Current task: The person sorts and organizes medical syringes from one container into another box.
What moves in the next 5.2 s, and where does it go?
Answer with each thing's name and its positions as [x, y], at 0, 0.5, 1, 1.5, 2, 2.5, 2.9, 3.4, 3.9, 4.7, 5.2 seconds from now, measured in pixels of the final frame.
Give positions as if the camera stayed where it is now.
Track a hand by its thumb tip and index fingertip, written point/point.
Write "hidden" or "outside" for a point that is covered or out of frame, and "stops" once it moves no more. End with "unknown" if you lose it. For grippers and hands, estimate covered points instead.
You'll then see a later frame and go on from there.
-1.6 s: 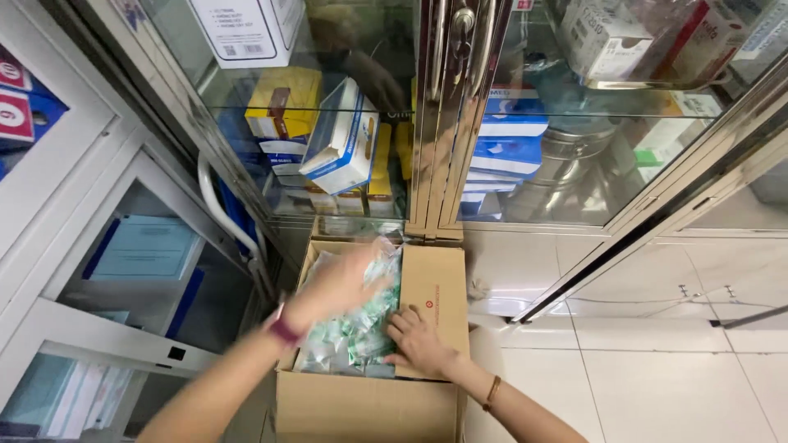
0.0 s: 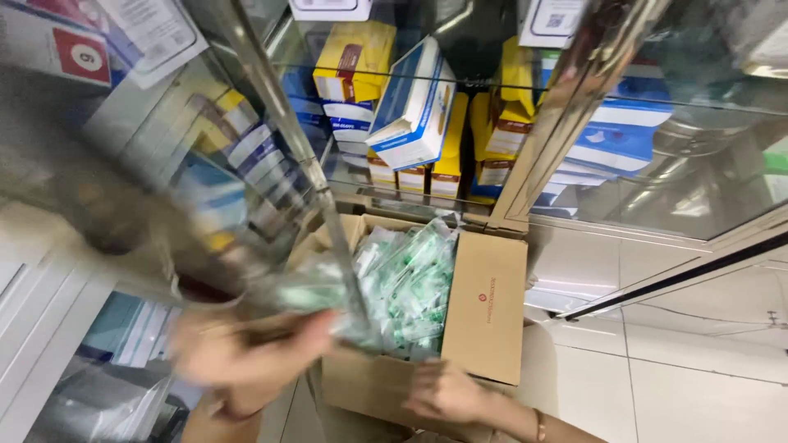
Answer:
brown cardboard carton: [412, 314] [413, 313] [421, 305] [428, 310] [437, 297] stops
steel-framed glass cabinet door: [185, 154] [189, 181] [191, 197] [244, 224] stops
white syringe box with lid: [332, 9] hidden hidden hidden hidden [362, 6] [292, 232] [328, 259] [328, 264] [352, 281] [331, 281]
wrapped green syringe: hidden hidden hidden hidden hidden hidden hidden [429, 328] [454, 279] [369, 276] [358, 298]
right hand: [406, 404]/[417, 397] [425, 332]/[429, 313] [511, 333]/[531, 325] [543, 340]/[553, 328] [528, 369]/[535, 355] [518, 350]/[521, 336] [461, 334]/[458, 323] [448, 344]/[445, 314] [481, 307]/[481, 305] [388, 327]/[390, 305] [469, 306]/[489, 291]

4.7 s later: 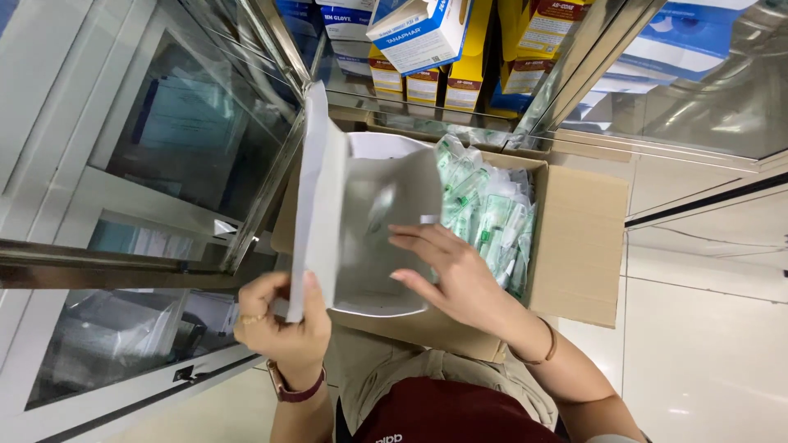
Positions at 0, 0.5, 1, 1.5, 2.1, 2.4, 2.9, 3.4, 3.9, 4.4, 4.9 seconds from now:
white syringe box with lid: [363, 221] [330, 217] [346, 219] [386, 227] [381, 219] [372, 218] [372, 222] [377, 221] stops
wrapped green syringe: [379, 212] [363, 233] [369, 235] [381, 237] [382, 241] [380, 242] hidden hidden hidden hidden hidden
wrapped green syringe: hidden [515, 221] [511, 229] [405, 242] [391, 232] [388, 231] hidden hidden hidden hidden hidden
wrapped green syringe: hidden hidden hidden hidden [525, 233] [517, 199] [391, 242] [392, 240] [396, 239] hidden hidden
wrapped green syringe: hidden hidden hidden hidden hidden hidden hidden [521, 230] [525, 231] [417, 252] [381, 262]
left hand: [302, 267]/[284, 269] [229, 262]/[262, 284] [292, 271]/[307, 287] [348, 282]/[358, 294] [340, 278]/[350, 300] [332, 279]/[343, 297] [334, 281]/[345, 302] [341, 281]/[354, 297] [345, 279]/[356, 294] [346, 280]/[359, 297] [343, 278]/[355, 292]
right hand: [402, 270]/[404, 244] [481, 239]/[505, 224] [495, 242]/[521, 203] [448, 228]/[472, 175] [473, 261]/[516, 232] [506, 247]/[526, 211] [497, 232]/[501, 212] [489, 254]/[528, 215] [489, 270]/[531, 226] [478, 241]/[494, 188] [497, 251]/[531, 219]

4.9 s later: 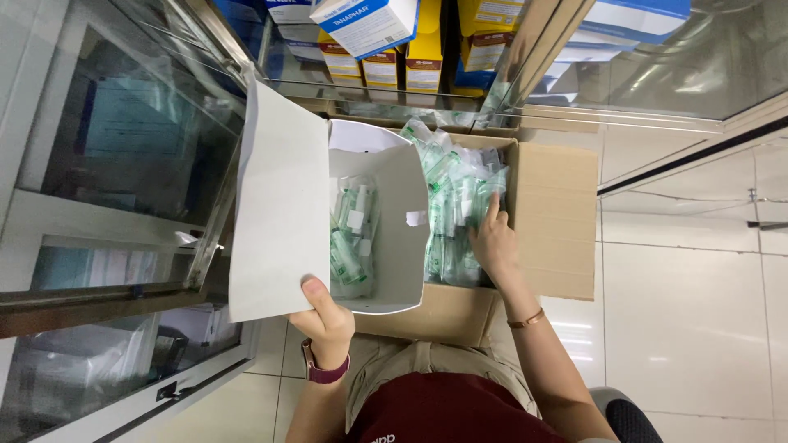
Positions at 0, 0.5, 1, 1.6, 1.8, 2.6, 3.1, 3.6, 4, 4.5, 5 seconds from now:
white syringe box with lid: [340, 215] [336, 219] [327, 216] [327, 216] [327, 214] [319, 211] [320, 211] [318, 212] [316, 212] [309, 214] [306, 215]
wrapped green syringe: [492, 197] [419, 179] [352, 218] [355, 217] hidden hidden hidden hidden hidden hidden hidden
wrapped green syringe: hidden hidden [464, 230] [463, 214] [401, 205] [352, 247] [353, 247] [351, 249] stops
wrapped green syringe: hidden hidden hidden hidden hidden [452, 219] [452, 225] [430, 203] [325, 208] [321, 208] [315, 209]
left hand: [306, 281]/[323, 293] [305, 282]/[322, 293] [295, 280]/[313, 286] [296, 279]/[310, 275] [297, 277]/[313, 282] [287, 280]/[306, 292] [287, 280]/[308, 291] [286, 278]/[308, 287] [283, 278]/[306, 287] [275, 278]/[297, 282] [274, 279]/[298, 287]
right hand: [470, 231]/[500, 196] [439, 224]/[454, 165] [450, 204]/[461, 186] [462, 192]/[477, 168] [422, 201]/[431, 149] [433, 237]/[461, 207] [446, 251]/[453, 262] [452, 236]/[452, 244] [429, 198]/[433, 201] [444, 206]/[429, 193] [469, 157]/[456, 147]

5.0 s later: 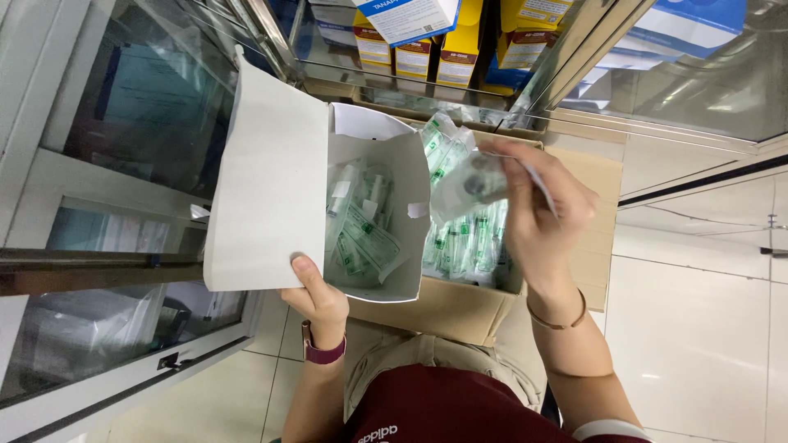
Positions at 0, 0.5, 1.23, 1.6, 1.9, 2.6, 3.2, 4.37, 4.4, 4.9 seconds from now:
wrapped green syringe: [474, 185] [390, 213] [373, 203] [363, 207] [358, 216] [361, 216] [365, 215] hidden hidden hidden
wrapped green syringe: hidden hidden hidden hidden hidden [489, 206] [494, 205] [350, 216] stops
left hand: [297, 259]/[318, 269] [293, 259]/[314, 259] [300, 258]/[320, 275] [307, 259]/[331, 261] [293, 260]/[308, 242] [296, 257]/[316, 276] [300, 256]/[320, 273] stops
right hand: [511, 154]/[500, 142] [438, 141]/[417, 123] [395, 244]/[371, 217] [388, 267]/[356, 251] [444, 184]/[442, 173] [477, 233]/[510, 204] [483, 238]/[505, 235] [472, 227]/[497, 217] stops

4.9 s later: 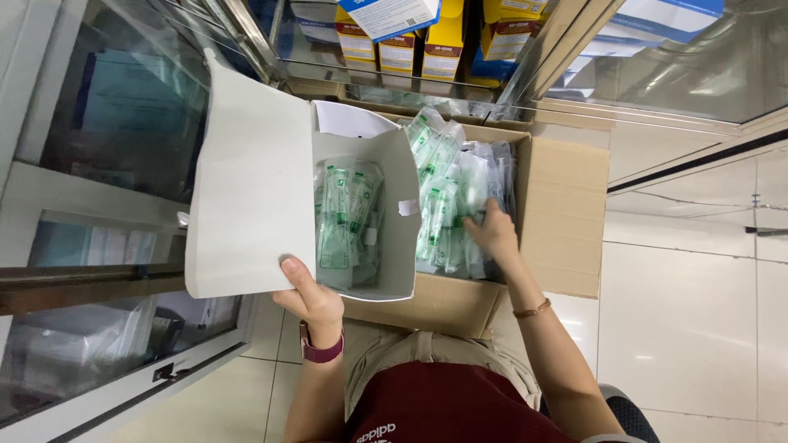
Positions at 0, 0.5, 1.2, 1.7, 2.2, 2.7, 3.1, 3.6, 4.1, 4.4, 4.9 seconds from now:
bunch of wrapped green syringes: [475, 203] [416, 196] [348, 211] [349, 213] [352, 215] hidden hidden hidden hidden hidden hidden
bunch of wrapped green syringes: hidden hidden hidden [445, 210] [470, 206] [429, 199] [346, 218] [355, 213] [357, 215] hidden hidden
wrapped green syringe: hidden hidden hidden hidden hidden hidden [471, 191] [468, 190] [467, 169] [332, 229] [328, 229]
right hand: [463, 222]/[490, 208] [430, 201]/[433, 175] [405, 189]/[397, 159] [422, 235]/[458, 200] [463, 223]/[478, 202] [408, 210]/[411, 168] [359, 218]/[374, 154] [460, 197]/[491, 179] [458, 188]/[484, 146] [386, 204]/[390, 153] [458, 235]/[487, 222]

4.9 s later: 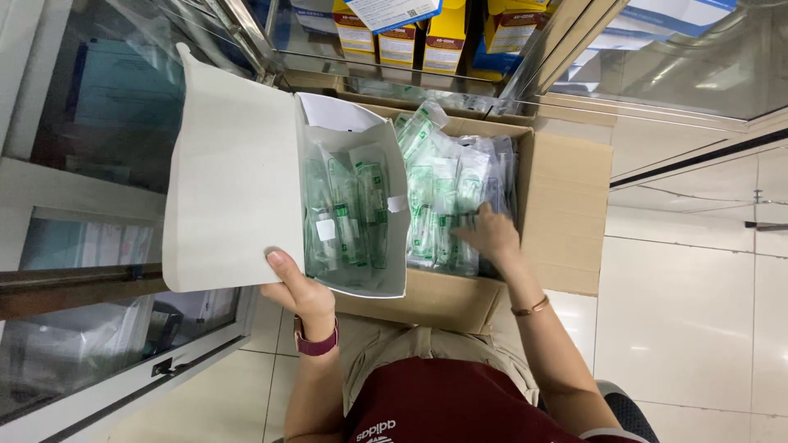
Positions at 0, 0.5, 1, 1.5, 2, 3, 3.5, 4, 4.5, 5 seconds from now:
wrapped green syringe: [469, 203] [466, 204] [328, 217] [330, 216] [328, 218] hidden hidden hidden hidden hidden
wrapped green syringe: hidden hidden hidden [466, 189] [462, 170] [335, 215] [330, 215] hidden hidden hidden
wrapped green syringe: hidden hidden hidden hidden hidden [438, 198] [449, 165] [347, 202] stops
wrapped green syringe: hidden hidden hidden hidden hidden hidden hidden hidden [465, 199] [479, 176]
left hand: [271, 254]/[293, 259] [269, 253]/[294, 258] [263, 253]/[284, 239] [268, 246]/[291, 261] [264, 247]/[290, 255] [268, 242]/[292, 255] [261, 245]/[285, 247] [264, 243]/[289, 252] [263, 245]/[286, 260] [259, 245]/[285, 251]
right hand: [456, 227]/[485, 213] [463, 200]/[473, 194] [412, 188]/[398, 157] [418, 228]/[462, 194] [444, 190]/[448, 173] [414, 216]/[439, 192] [438, 192]/[455, 166] [430, 185]/[415, 159] [452, 221]/[482, 222] [457, 198]/[477, 199]

